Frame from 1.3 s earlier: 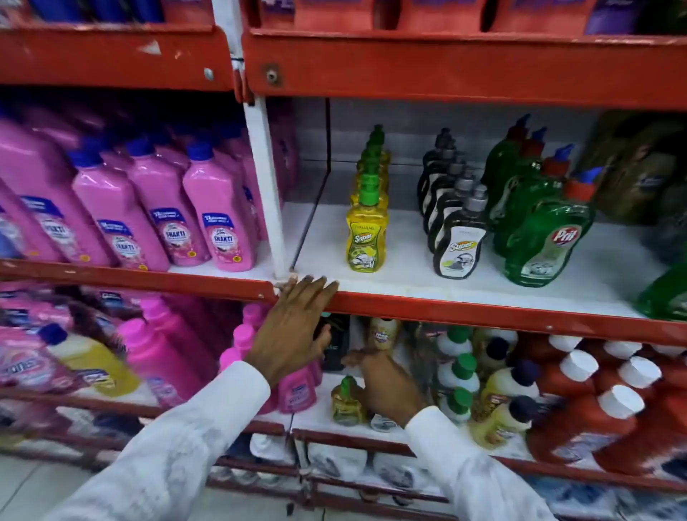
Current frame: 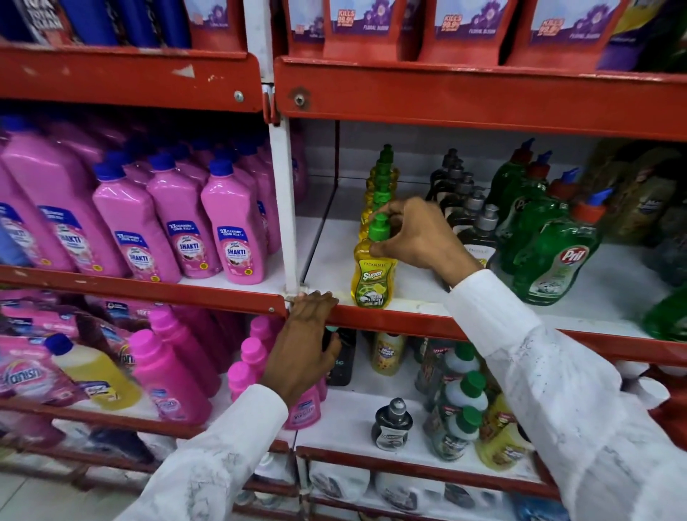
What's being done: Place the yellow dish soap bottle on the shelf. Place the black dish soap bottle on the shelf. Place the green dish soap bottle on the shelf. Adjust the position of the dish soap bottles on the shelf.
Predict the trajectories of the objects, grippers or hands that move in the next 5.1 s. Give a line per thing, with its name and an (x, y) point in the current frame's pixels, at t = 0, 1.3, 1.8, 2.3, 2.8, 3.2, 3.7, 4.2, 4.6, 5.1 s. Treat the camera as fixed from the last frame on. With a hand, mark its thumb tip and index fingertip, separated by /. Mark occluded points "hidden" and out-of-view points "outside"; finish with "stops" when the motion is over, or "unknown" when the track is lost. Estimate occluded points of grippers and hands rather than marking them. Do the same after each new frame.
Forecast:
black dish soap bottle with grey cap: (392, 426) (523, 333) (484, 280) stops
green Pril dish soap bottle: (670, 312) (670, 312) (670, 312) (670, 312) outside (680, 283) (579, 276) (565, 275) (565, 276) (581, 279)
left hand: (335, 335)/(333, 298) (427, 344)/(431, 308) (433, 351)/(432, 308) (461, 348)/(443, 311) (461, 346)/(435, 309) (459, 345)/(435, 308) (454, 350)/(438, 306) (558, 318)/(552, 283) (550, 315)/(537, 280) (522, 304)/(532, 285)
right hand: (367, 251)/(373, 219) (518, 331)/(517, 291) (483, 259)/(482, 227) (575, 289)/(605, 259) (682, 292)/outside (623, 288)/(679, 279) (544, 289)/(593, 269) (577, 318)/(580, 291) (578, 315)/(578, 294) (635, 312)/(670, 292)

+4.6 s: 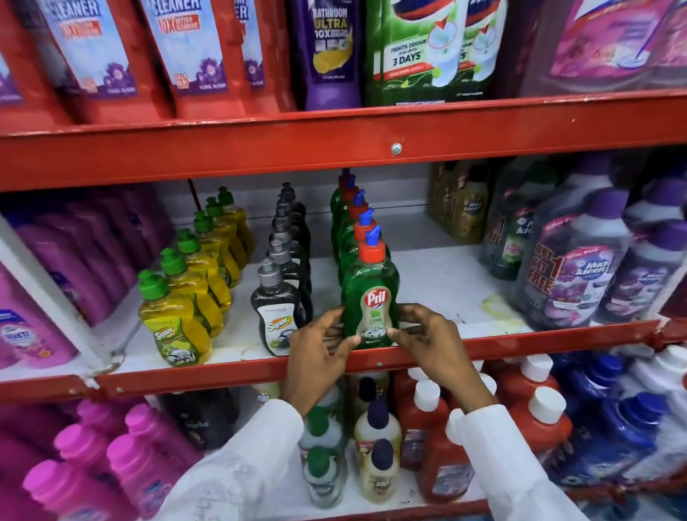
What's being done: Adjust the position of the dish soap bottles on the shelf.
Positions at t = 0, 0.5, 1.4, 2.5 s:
left hand: (359, 338)/(346, 305) (308, 338)/(310, 317) (279, 340)/(276, 313) (161, 355)/(158, 331)
right hand: (388, 332)/(391, 310) (411, 324)/(429, 300) (301, 347)/(306, 320) (191, 351)/(199, 326)

